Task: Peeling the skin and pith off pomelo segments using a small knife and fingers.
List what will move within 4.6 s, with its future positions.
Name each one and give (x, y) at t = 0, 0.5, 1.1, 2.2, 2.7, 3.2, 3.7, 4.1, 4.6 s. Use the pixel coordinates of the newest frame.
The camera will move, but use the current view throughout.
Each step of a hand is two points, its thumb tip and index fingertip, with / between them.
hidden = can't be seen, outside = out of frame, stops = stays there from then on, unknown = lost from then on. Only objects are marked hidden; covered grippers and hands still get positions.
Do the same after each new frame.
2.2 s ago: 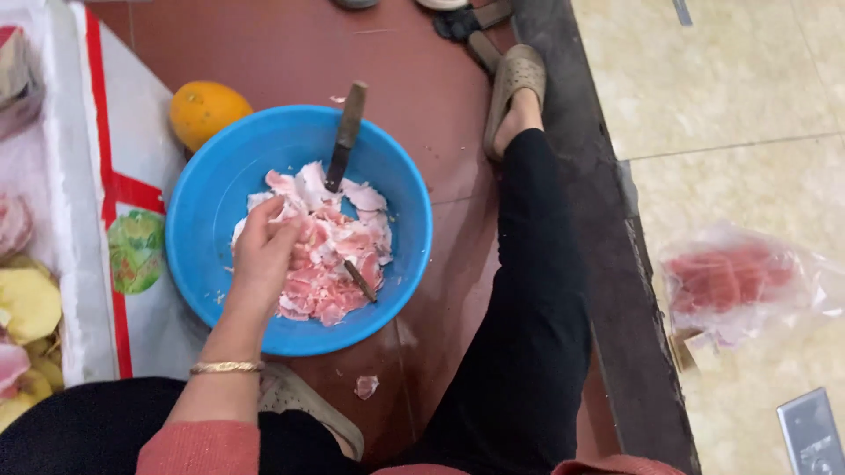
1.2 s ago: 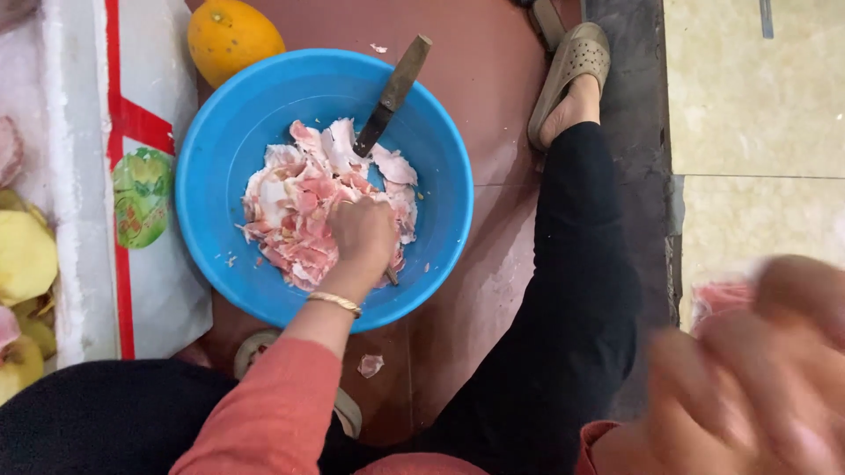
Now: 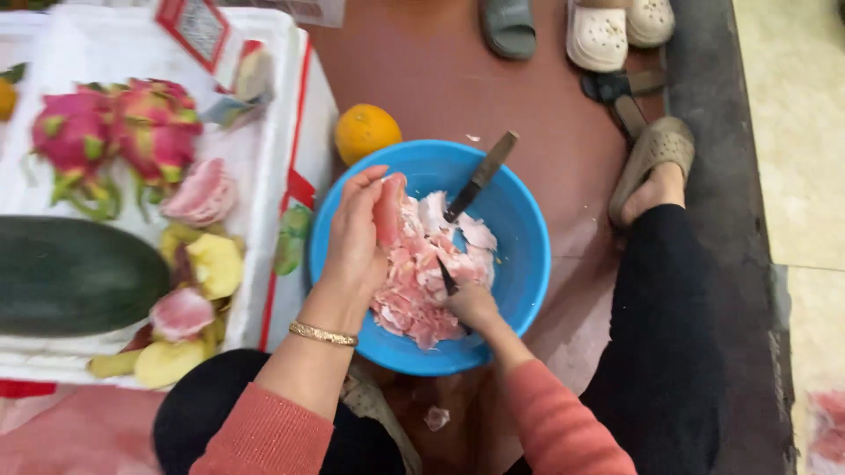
small pointed knife with dark blade: (449, 281) (481, 280) (469, 283) (504, 270) (499, 261) (461, 320) stops
pink pomelo segment: (389, 211) (383, 256) (417, 269) (448, 261) (437, 259) (436, 248) (439, 250) (456, 258) (463, 260)
left hand: (376, 183)/(381, 169) (360, 209)/(389, 206) (391, 236)/(426, 233) (450, 282)/(458, 237) (437, 266)/(442, 231) (443, 269)/(438, 221) (445, 269)/(444, 224) (453, 273)/(461, 237) (476, 271)/(475, 236)
right hand: (431, 305)/(450, 297) (472, 276)/(457, 261) (432, 272)/(438, 263) (460, 272)/(465, 266) (474, 246)/(475, 231) (454, 256)/(453, 242) (458, 264)/(448, 251) (469, 261)/(460, 259) (480, 264)/(467, 271)

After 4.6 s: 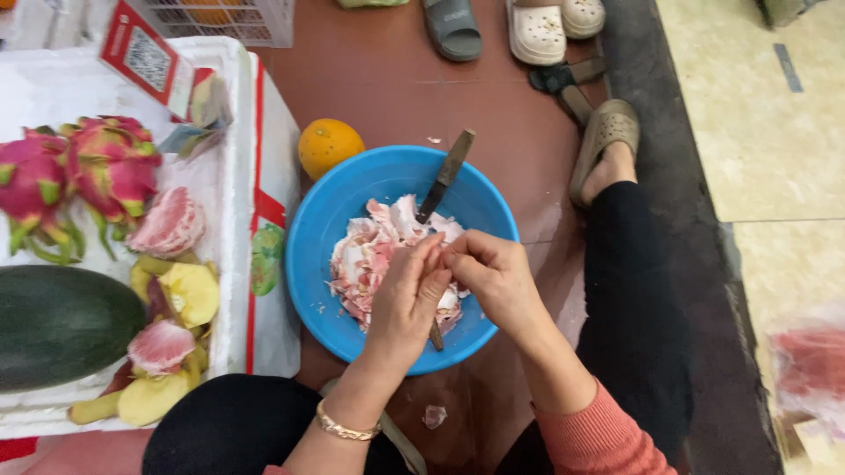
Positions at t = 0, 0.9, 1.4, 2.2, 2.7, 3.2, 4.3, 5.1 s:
pink pomelo segment: (434, 260) (388, 259) (386, 259) (393, 256) (369, 248) (419, 254) (428, 258) (382, 259)
left hand: (447, 269)/(444, 235) (359, 244)/(385, 213) (376, 241)/(381, 230) (398, 239)/(407, 232) (373, 233)/(372, 222) (406, 249)/(405, 225) (426, 261)/(426, 236) (355, 244)/(386, 232)
right hand: (452, 261)/(441, 270) (425, 272)/(418, 279) (407, 292)/(408, 294) (424, 277)/(431, 278) (440, 278)/(446, 271) (428, 258)/(433, 243) (440, 261)/(438, 256) (440, 268)/(438, 278)

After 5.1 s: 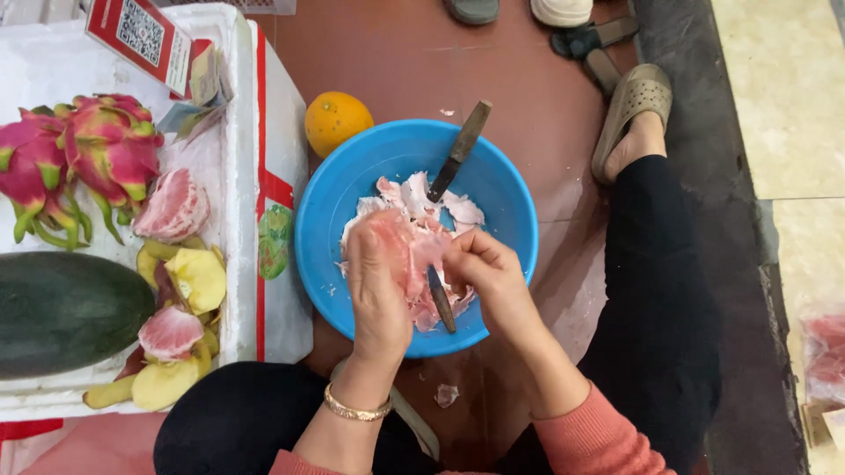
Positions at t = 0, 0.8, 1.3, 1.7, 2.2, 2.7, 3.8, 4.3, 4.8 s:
pink pomelo segment: (389, 245) (395, 263) (411, 239) (417, 251) (423, 255) (421, 255) (422, 257) (426, 258) (399, 252)
left hand: (359, 231)/(393, 217) (375, 229)/(399, 212) (385, 228)/(405, 207) (402, 230)/(416, 220) (411, 236)/(420, 224) (409, 235)/(420, 225) (413, 235)/(420, 225) (424, 240)/(424, 230) (382, 227)/(392, 218)
right hand: (451, 253)/(449, 263) (514, 194)/(527, 206) (417, 266)/(421, 243) (436, 254)/(432, 252) (438, 250)/(434, 249) (439, 259)/(435, 252) (436, 255)/(437, 249) (440, 254)/(440, 251) (466, 261)/(463, 268)

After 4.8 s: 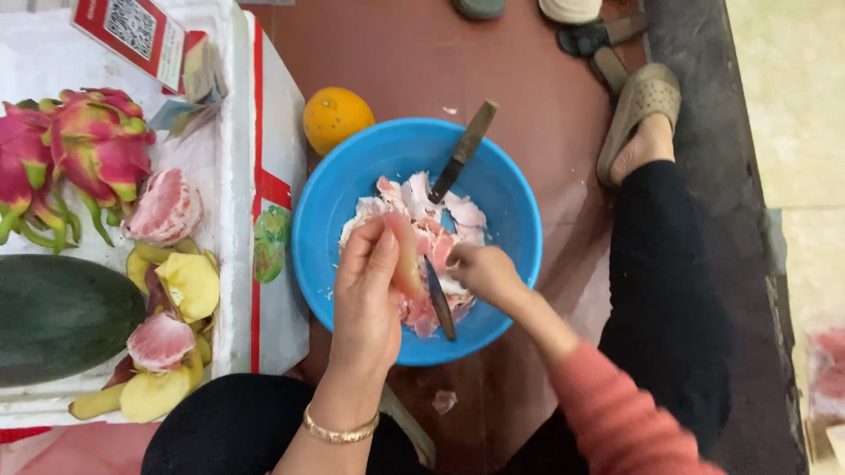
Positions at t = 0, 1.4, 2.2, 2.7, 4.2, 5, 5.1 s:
small pointed knife with dark blade: (438, 298) (438, 298) (438, 298) (438, 298) (479, 357) (386, 333) (386, 337)
pink pomelo segment: (404, 255) (412, 255) (399, 253) (395, 250) (354, 265) (335, 260) (337, 258)
left hand: (387, 228)/(397, 219) (398, 232)/(407, 219) (380, 233)/(396, 215) (372, 232)/(385, 214) (315, 225)/(340, 226) (280, 236)/(317, 225) (284, 235)/(318, 225)
right hand: (469, 262)/(465, 269) (430, 269)/(426, 261) (456, 262)/(454, 254) (443, 271)/(444, 267) (470, 342)/(467, 256) (404, 358)/(407, 295) (396, 358)/(402, 299)

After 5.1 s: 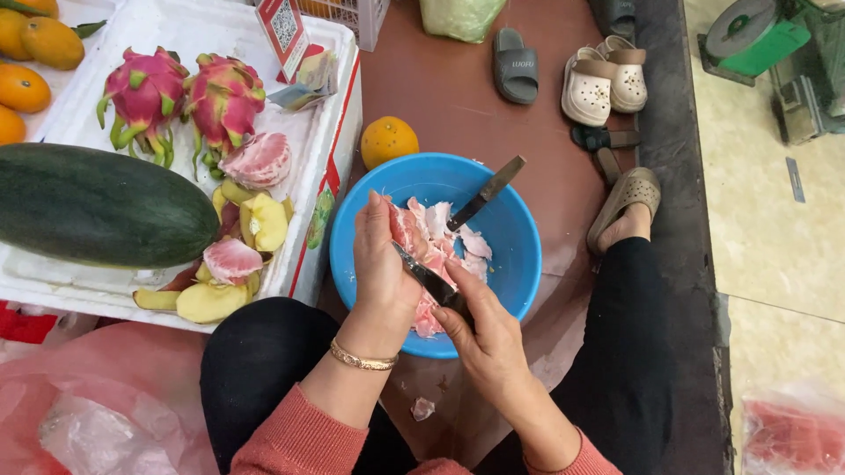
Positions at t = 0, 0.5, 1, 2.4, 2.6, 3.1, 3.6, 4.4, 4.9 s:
small pointed knife with dark blade: (438, 286) (419, 257) (477, 279) (463, 278) (452, 286) (443, 255) (449, 252) (475, 276) (473, 265)
pink pomelo segment: (400, 230) (410, 231) (424, 237) (425, 239) (416, 231) (435, 231) (442, 234) (455, 260) (459, 266)
left hand: (369, 199)/(389, 202) (384, 195)/(389, 203) (400, 199)/(413, 203) (402, 203)/(426, 206) (390, 204)/(418, 202) (406, 218)/(424, 209) (416, 219)/(431, 212) (442, 218)/(472, 225) (451, 224)/(477, 231)
right hand: (434, 314)/(450, 266) (427, 287)/(428, 242) (484, 287)/(482, 234) (477, 302)/(476, 252) (458, 318)/(464, 266) (446, 293)/(455, 241) (453, 291)/(456, 256) (475, 312)/(486, 256) (477, 303)/(485, 250)

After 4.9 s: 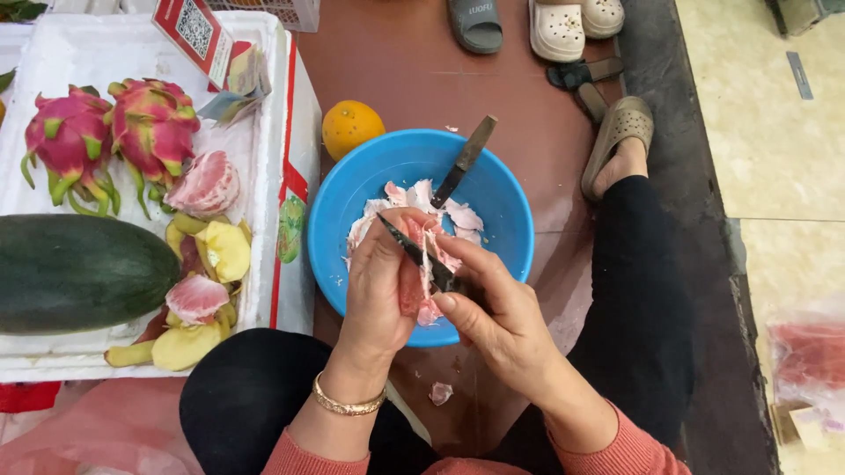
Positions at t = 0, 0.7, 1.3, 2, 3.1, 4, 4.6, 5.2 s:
small pointed knife with dark blade: (430, 264) (426, 260) (430, 253) (460, 247) (508, 323) hidden hidden hidden
pink pomelo segment: (413, 270) (408, 281) (415, 293) (395, 238) (442, 264) outside outside outside
left hand: (393, 227)/(428, 227) (395, 228)/(425, 226) (410, 233)/(444, 234) (362, 203)/(393, 212) (413, 279)/(409, 242) outside outside outside
right hand: (443, 305)/(443, 243) (441, 304)/(443, 245) (446, 294)/(439, 251) (468, 257)/(476, 238) (506, 277)/(493, 258) outside outside outside

